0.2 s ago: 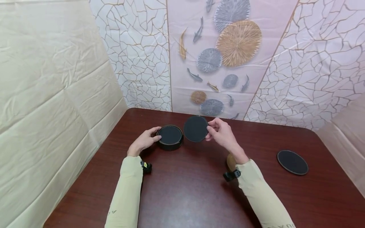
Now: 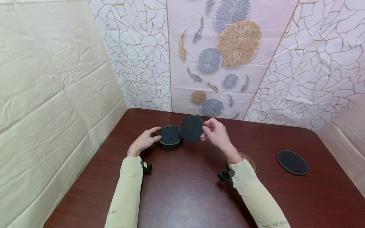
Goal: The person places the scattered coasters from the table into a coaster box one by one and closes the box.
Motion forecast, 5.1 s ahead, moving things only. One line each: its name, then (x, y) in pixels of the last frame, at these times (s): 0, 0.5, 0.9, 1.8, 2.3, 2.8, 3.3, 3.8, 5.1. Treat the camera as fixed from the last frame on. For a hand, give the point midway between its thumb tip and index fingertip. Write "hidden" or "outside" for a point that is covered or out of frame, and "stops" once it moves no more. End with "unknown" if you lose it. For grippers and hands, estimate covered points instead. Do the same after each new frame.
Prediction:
round black coaster: (192, 128) (181, 129) (175, 130) (170, 134) stops
right hand: (206, 126) (195, 126) (190, 128) (184, 134) (184, 134) (197, 131) (218, 133) (235, 136) (277, 152)

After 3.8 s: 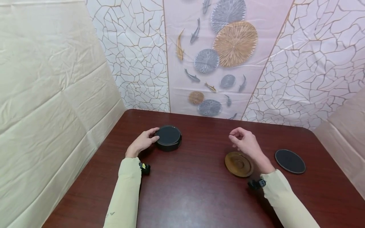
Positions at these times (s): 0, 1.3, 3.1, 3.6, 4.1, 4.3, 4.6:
round black coaster: (290, 161) hidden hidden (290, 161) (290, 158) (291, 156) (284, 147)
right hand: (233, 135) (274, 151) unknown

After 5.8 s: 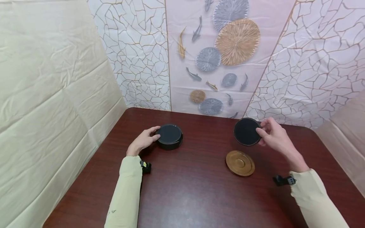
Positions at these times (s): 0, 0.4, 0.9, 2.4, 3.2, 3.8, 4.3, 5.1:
round black coaster: (248, 132) (234, 129) (218, 126) (180, 128) (172, 130) (170, 130) stops
right hand: (261, 127) (247, 125) (230, 123) (193, 127) (185, 130) (184, 132) (183, 134) (183, 138)

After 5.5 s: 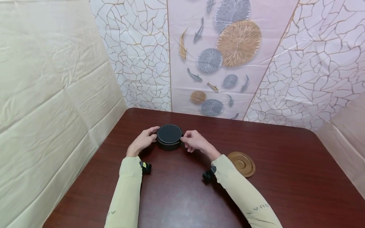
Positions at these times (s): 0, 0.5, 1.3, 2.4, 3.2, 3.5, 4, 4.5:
right hand: (186, 140) (197, 141) (226, 149) (244, 153) (246, 158) (246, 158) (247, 153) (243, 146)

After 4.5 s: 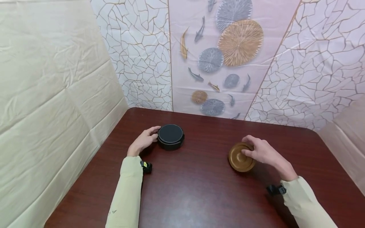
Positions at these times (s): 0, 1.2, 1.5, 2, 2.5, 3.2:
round brown wooden lid: (242, 157) (210, 134) (198, 128) (186, 122) (176, 125) (172, 130)
right hand: (245, 146) (219, 126) (209, 121) (198, 118) (188, 121) (184, 127)

